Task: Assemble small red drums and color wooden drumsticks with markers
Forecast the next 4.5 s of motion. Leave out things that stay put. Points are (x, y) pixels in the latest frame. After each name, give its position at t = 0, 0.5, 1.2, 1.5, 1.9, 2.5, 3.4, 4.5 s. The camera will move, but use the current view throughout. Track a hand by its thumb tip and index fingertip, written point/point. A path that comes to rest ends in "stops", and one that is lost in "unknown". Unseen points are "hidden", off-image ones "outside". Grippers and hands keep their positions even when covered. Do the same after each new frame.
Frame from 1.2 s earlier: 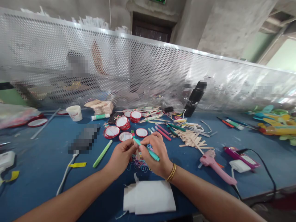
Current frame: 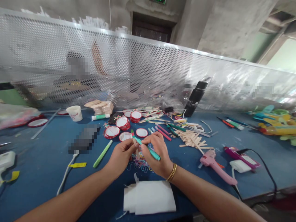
teal marker: (148, 149) (149, 148) (146, 146) (144, 148) (143, 147) (153, 144) (145, 151) (144, 151)
left hand: (142, 143)/(136, 151) (142, 142)/(137, 151) (135, 141)/(134, 148) (134, 142)/(133, 150) (135, 142)/(135, 149) (139, 142)/(136, 152) (140, 147)/(137, 154) (140, 146)/(137, 154)
right hand: (144, 145)/(143, 147) (145, 144)/(144, 146) (134, 154)/(138, 145) (134, 156)/(136, 146) (133, 159)/(136, 145) (149, 146)/(143, 141) (141, 149)/(141, 149) (141, 148)/(141, 149)

